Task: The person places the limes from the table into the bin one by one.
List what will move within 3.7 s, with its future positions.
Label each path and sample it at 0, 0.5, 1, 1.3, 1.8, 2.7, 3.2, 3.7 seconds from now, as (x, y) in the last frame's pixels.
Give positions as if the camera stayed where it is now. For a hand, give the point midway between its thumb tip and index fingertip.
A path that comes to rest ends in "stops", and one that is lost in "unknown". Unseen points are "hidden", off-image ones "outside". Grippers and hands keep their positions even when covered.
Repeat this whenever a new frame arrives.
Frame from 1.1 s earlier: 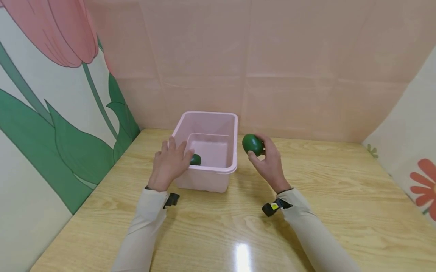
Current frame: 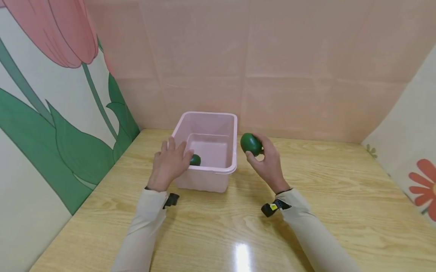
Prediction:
dark green lime: (251, 144) (250, 144) (249, 144) (248, 144) (248, 144) (244, 142) (240, 142) hidden

